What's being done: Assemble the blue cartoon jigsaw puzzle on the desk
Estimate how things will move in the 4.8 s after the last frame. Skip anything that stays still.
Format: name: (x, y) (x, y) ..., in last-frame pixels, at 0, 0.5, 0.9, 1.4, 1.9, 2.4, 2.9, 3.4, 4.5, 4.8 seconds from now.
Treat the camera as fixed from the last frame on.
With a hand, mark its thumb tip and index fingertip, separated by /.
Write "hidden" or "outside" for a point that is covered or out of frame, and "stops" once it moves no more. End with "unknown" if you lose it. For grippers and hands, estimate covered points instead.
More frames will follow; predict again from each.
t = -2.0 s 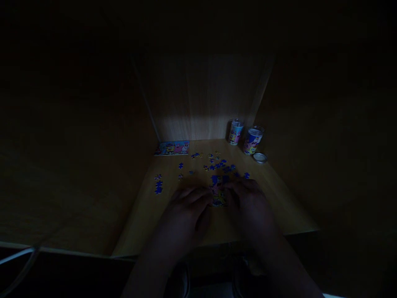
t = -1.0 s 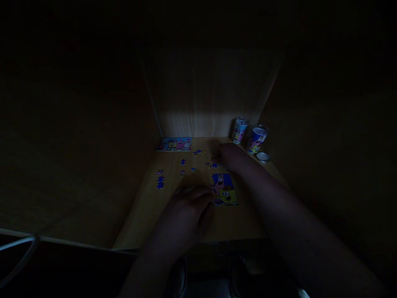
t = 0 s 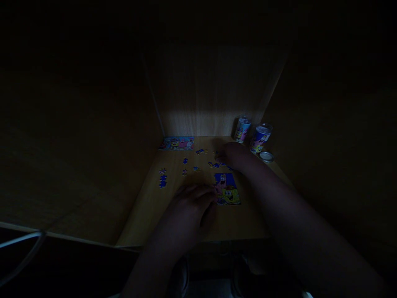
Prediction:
small pink and blue jigsaw piece: hidden hidden hidden hidden (210, 163) (213, 180) (213, 183) (214, 183) hidden hidden
left hand: (214, 205)/(223, 200) (214, 206)/(222, 200) (214, 205)/(223, 199) (214, 206)/(222, 201) (214, 204)/(222, 200) (213, 206)/(222, 202) (213, 205)/(221, 203) (214, 205)/(222, 202) (212, 206)/(219, 205) (205, 199)/(209, 205)
right hand: (218, 159)/(222, 156) (217, 160)/(223, 155) (217, 160)/(221, 160) (217, 162)/(220, 160) (212, 166)/(210, 163) (214, 183)/(213, 183) (215, 184)/(216, 186) (213, 186)/(217, 184) (227, 134)/(226, 141) (229, 133)/(227, 141)

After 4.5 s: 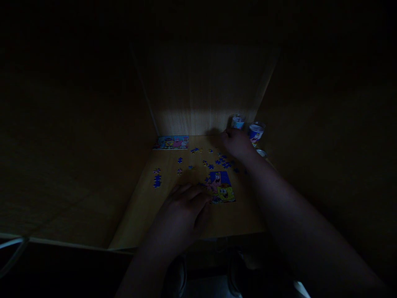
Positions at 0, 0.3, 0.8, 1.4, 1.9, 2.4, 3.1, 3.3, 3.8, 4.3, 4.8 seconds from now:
small multicolored jigsaw piece: (180, 171) (180, 171) (180, 171) (180, 171) (180, 171) (180, 175) (179, 179) (182, 181) (185, 186) (184, 188) (192, 185)
left hand: (207, 204)/(214, 203) (200, 198)/(204, 203) (161, 184)/(159, 187) (147, 189)/(147, 190) (159, 192)/(161, 175) (180, 186)/(185, 177) (173, 186)/(177, 170) (181, 184)/(182, 176) (182, 187)/(178, 183) (182, 188)/(177, 192) (190, 184)/(192, 183)
right hand: (222, 133)/(221, 140) (223, 132)/(222, 140) (223, 136)/(220, 141) (220, 137)/(216, 139) (222, 137)/(221, 137) (220, 141)/(219, 139) (219, 143)/(218, 141) (219, 143)/(217, 142) (215, 146)/(212, 145) (212, 150)/(208, 148) (198, 182)/(195, 179)

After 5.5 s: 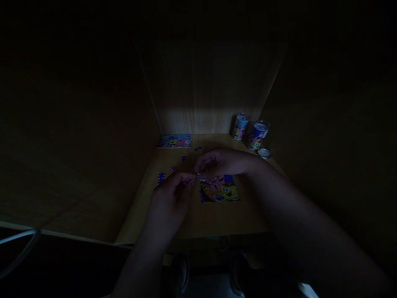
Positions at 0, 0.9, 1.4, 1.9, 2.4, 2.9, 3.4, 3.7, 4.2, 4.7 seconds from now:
small multicolored jigsaw piece: (200, 176) (205, 182) (206, 179) (203, 174) (205, 179) (208, 188) (206, 187) (207, 186) stops
left hand: (193, 180)/(196, 180) (207, 203)/(211, 202) (207, 202)/(210, 201) (207, 202)/(211, 202) (207, 202)/(211, 202) (208, 202)/(213, 201) (208, 202)/(213, 202) (208, 201)/(213, 202) (207, 202)/(212, 201) (207, 202)/(214, 197)
right hand: (201, 181)/(196, 176) (208, 185)/(206, 182) (209, 183)/(206, 178) (206, 181)/(196, 172) (208, 185)/(208, 181) (211, 194)/(210, 192) (208, 194)/(210, 191) (210, 194)/(210, 189) (209, 187)/(211, 186) (209, 190)/(211, 187)

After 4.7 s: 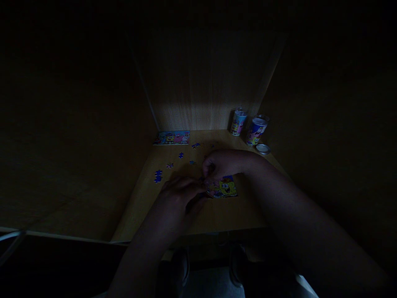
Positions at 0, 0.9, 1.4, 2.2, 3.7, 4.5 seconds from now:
small pink patterned jigsaw piece: (170, 166) (170, 166) (175, 171) (182, 178) (190, 175) (194, 181)
left hand: (204, 199)/(211, 194) (199, 195)/(209, 189) (171, 185)/(175, 166) (177, 180)/(175, 182) (187, 179)/(187, 183) (194, 182)/(192, 186)
right hand: (207, 187)/(208, 184) (214, 131)/(217, 144) (212, 137)/(214, 145) (210, 138)/(215, 148) (195, 175)/(192, 172) (200, 185)/(196, 180)

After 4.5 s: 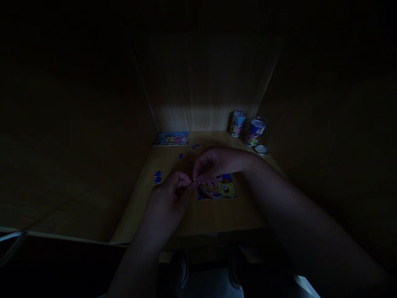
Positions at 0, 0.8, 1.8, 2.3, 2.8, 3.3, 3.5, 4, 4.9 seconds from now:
small pink patterned jigsaw piece: (194, 181) (207, 187) (205, 179) (199, 171) (205, 176) (208, 184) stops
left hand: (193, 183)/(191, 186) (207, 199)/(211, 199) (206, 197)/(212, 192) (202, 187)/(205, 182) (201, 190)/(206, 188) (207, 197)/(210, 198) stops
right hand: (200, 186)/(196, 180) (210, 192)/(207, 188) (205, 183)/(204, 180) (200, 177)/(197, 169) (202, 178)/(204, 176) (211, 187)/(209, 185) (211, 188)/(209, 186) (211, 191)/(209, 186) (209, 191)/(209, 184)

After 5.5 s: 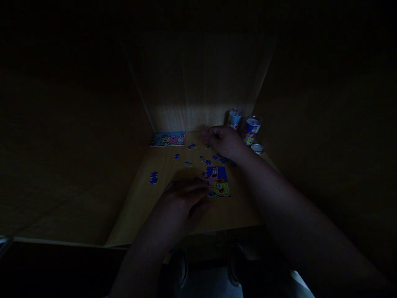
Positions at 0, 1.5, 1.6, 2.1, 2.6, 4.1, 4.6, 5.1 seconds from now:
small blue jigsaw piece: (154, 175) (154, 175) (154, 175) (154, 175) (154, 175) (154, 175) (181, 179) (182, 178)
left hand: (209, 204)/(215, 193) (207, 204)/(212, 202) (206, 201)/(213, 197) (160, 179)/(166, 174) unknown
right hand: (202, 133)/(207, 144) (210, 129)/(212, 137) (210, 128)/(213, 136) (256, 160)/(250, 160) (252, 180)/(248, 179) (234, 187)/(230, 189) (233, 188)/(228, 190) (233, 189)/(227, 189)

